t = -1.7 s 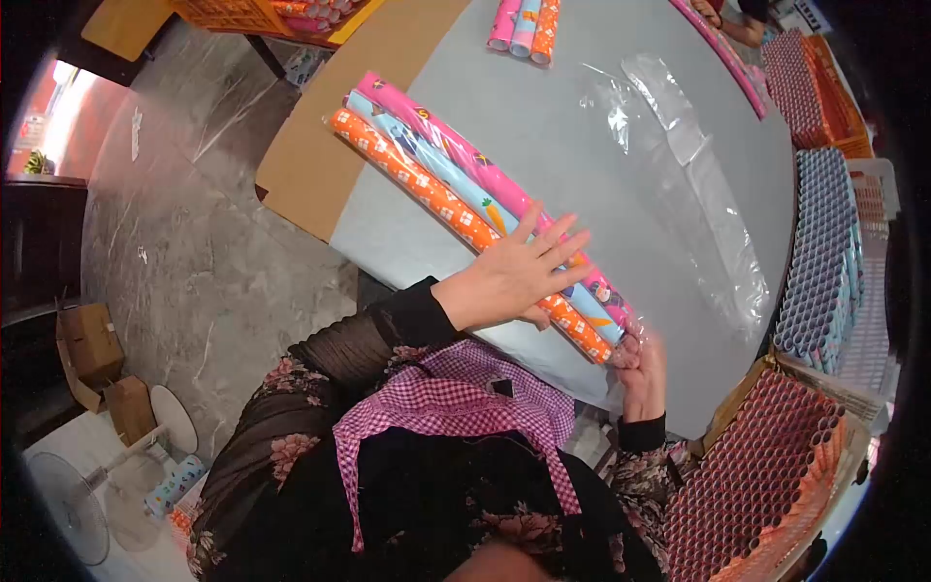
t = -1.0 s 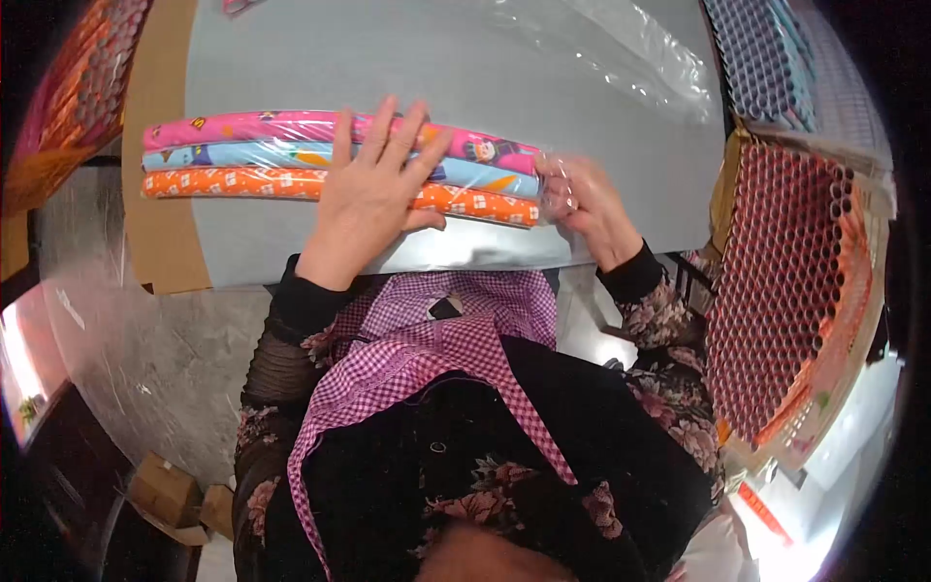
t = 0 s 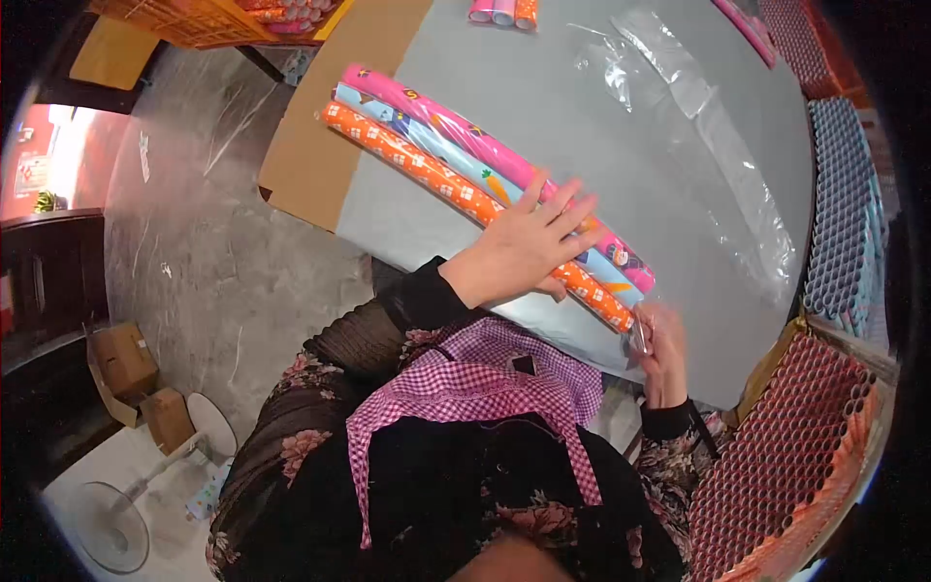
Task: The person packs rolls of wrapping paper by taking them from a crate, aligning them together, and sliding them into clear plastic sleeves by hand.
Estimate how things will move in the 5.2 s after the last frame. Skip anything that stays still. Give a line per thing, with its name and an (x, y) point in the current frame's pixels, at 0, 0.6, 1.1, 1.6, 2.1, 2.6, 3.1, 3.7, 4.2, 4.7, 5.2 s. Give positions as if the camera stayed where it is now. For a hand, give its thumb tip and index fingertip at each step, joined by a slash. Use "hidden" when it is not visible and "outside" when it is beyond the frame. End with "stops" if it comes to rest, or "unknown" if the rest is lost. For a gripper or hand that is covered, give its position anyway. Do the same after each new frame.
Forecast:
three wrapping paper rolls in a clear sleeve: (492, 185) (492, 185) (523, 203) (501, 190) (491, 175) (486, 175) (521, 194) (525, 198) (502, 186) (485, 177) (485, 173)
left hand: (557, 294)/(602, 231) (559, 292)/(601, 231) (558, 289)/(606, 228) (556, 280)/(593, 216) (561, 286)/(599, 220) (563, 288)/(601, 223) (567, 283)/(610, 221) (558, 277)/(601, 214) (562, 284)/(598, 218) (526, 227)/(532, 157) (313, 129)/(304, 115)
right hand: (641, 304)/(644, 317) (651, 304)/(651, 311) (648, 300)/(644, 314) (631, 318)/(629, 330) (632, 317)/(629, 323) (637, 321)/(637, 322) (630, 314)/(630, 327) (635, 303)/(623, 303) (704, 322)/(702, 305) (633, 306)/(661, 255) (642, 297)/(648, 260)

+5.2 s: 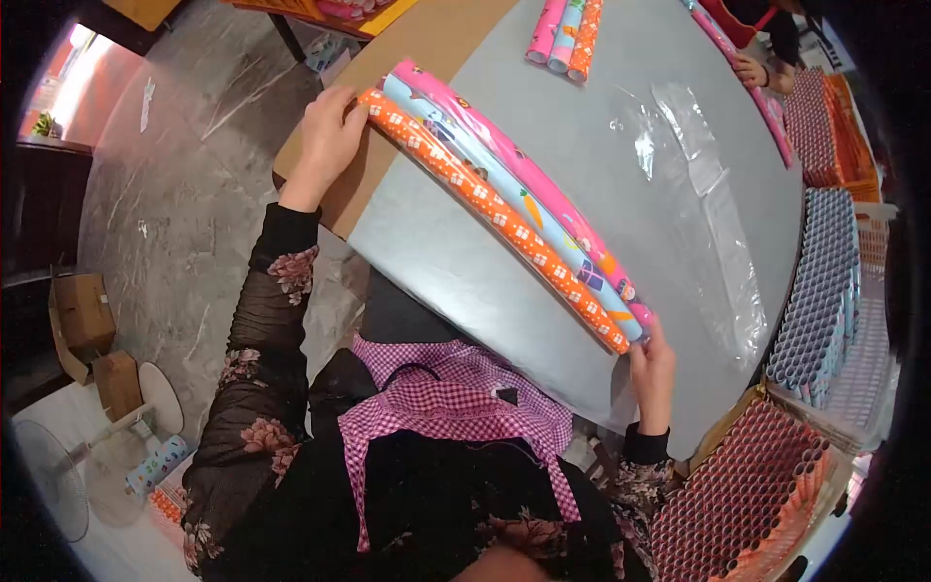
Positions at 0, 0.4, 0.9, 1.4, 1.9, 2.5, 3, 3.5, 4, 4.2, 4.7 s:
three wrapping paper rolls in a clear sleeve: (524, 199) (504, 190) (497, 178) (510, 201) (553, 231) (562, 235) (533, 212) (542, 224) (536, 219) (534, 220) (563, 232)
left hand: (359, 107)/(351, 90) (340, 116)/(340, 103) (343, 117)/(343, 112) (442, 163)/(457, 100) (519, 248)/(554, 178) (532, 253)/(564, 178) (535, 263)/(565, 183) (536, 270)/(570, 195) (537, 269)/(571, 193) (536, 269)/(571, 194) (538, 258)/(577, 189)
right hand: (633, 343)/(645, 310) (640, 341)/(646, 309) (642, 347)/(646, 317) (639, 345)/(644, 330) (640, 346)/(649, 332) (646, 347)/(645, 346) (650, 340)/(650, 350) (658, 344)/(649, 354) (655, 324)/(652, 335) (655, 321)/(655, 339) (660, 332)/(649, 341)

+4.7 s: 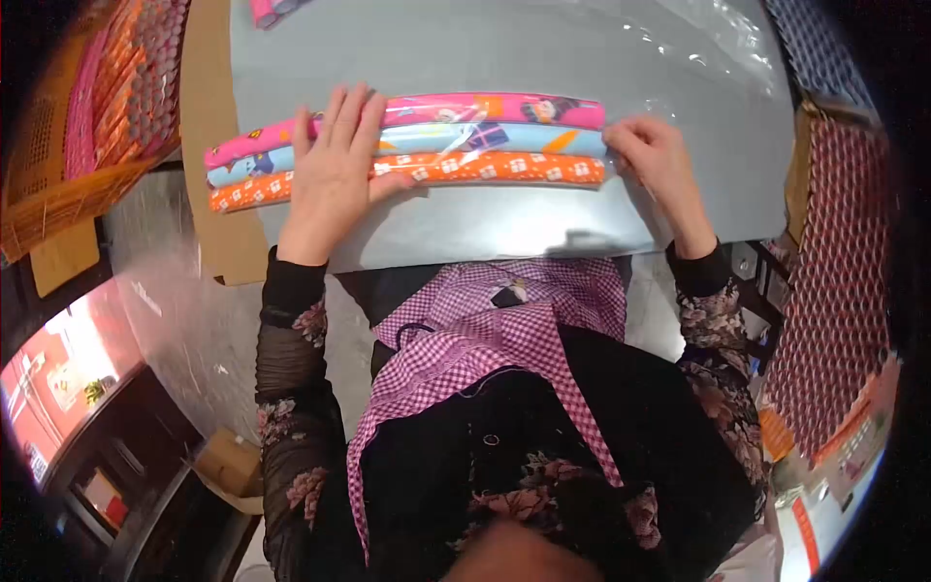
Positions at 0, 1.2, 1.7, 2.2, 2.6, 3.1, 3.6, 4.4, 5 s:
three wrapping paper rolls in a clear sleeve: (403, 140) (378, 144) (380, 145) (405, 136) (403, 136) (390, 146) (368, 142) (382, 172) (387, 168)
left hand: (411, 176)/(377, 97) (434, 168)/(392, 99) (431, 165)/(393, 100) (425, 154)/(399, 92) (423, 154)/(397, 94) (417, 156)/(388, 96) (415, 169)/(376, 110) (448, 211)/(412, 154) (524, 308)/(515, 234)
right hand: (608, 130)/(609, 146) (596, 134)/(617, 145) (593, 133)/(614, 143) (598, 177)/(596, 176) (587, 171)/(592, 186) (600, 172)/(595, 105) (598, 162)/(592, 129) (564, 283)/(561, 297) (547, 285)/(543, 297)

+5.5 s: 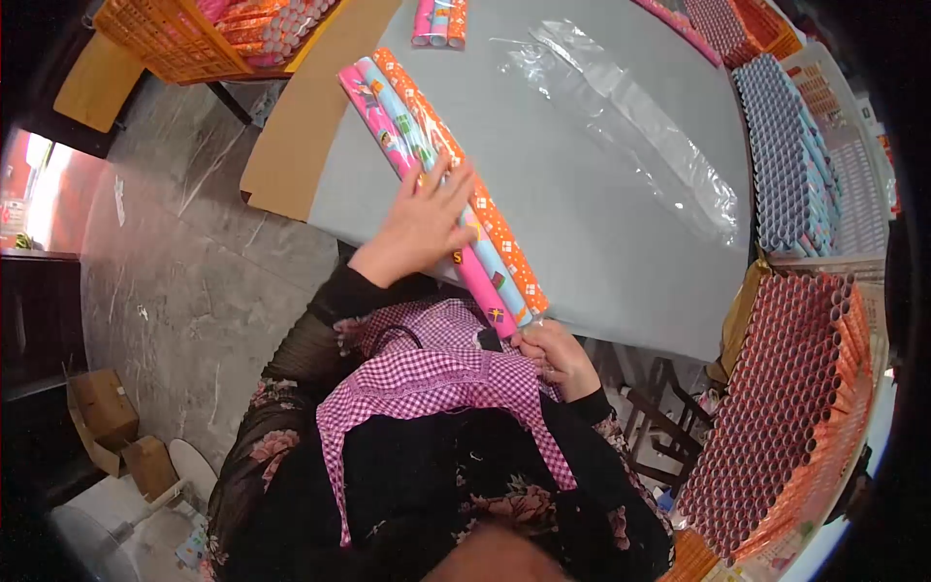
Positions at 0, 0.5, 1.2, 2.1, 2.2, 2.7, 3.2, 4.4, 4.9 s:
three wrapping paper rolls in a clear sleeve: (444, 189) (451, 195) (457, 191) (432, 181) (436, 180) (448, 174) (457, 176) (466, 177) (452, 169)
left hand: (470, 235)/(469, 179) (407, 123)/(403, 88) (495, 325)/(512, 297) (390, 193)/(391, 172) (390, 199)/(388, 178) (468, 180)/(465, 130) (479, 190)/(486, 144) (471, 184)/(481, 139) (385, 136)/(390, 119)
right hand: (523, 331)/(516, 342) (523, 329)/(515, 342) (519, 330)/(511, 341) (571, 300)/(571, 294) (576, 292)/(577, 287) (590, 271)/(589, 257) (591, 267)/(589, 246) (482, 220)/(522, 179) (501, 227)/(537, 179)

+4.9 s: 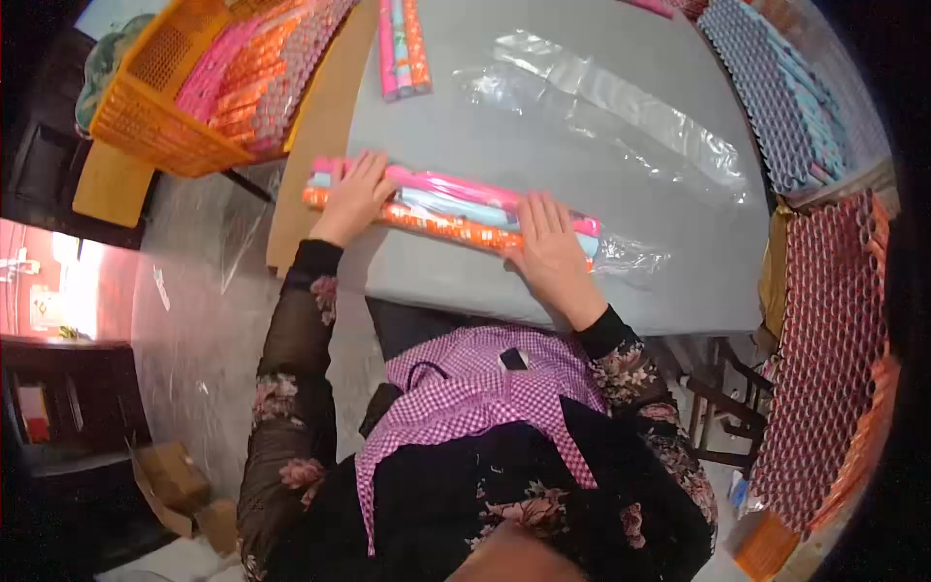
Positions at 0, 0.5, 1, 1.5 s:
three wrapping paper rolls in a clear sleeve: (451, 208) (454, 240) (470, 235) (483, 227)
three wrapping paper rolls in a clear sleeve: (402, 44) (402, 44) (402, 44) (408, 16)
left hand: (386, 192)/(387, 176) (388, 271)/(368, 225) (434, 133)/(428, 95) (426, 91)/(417, 68)

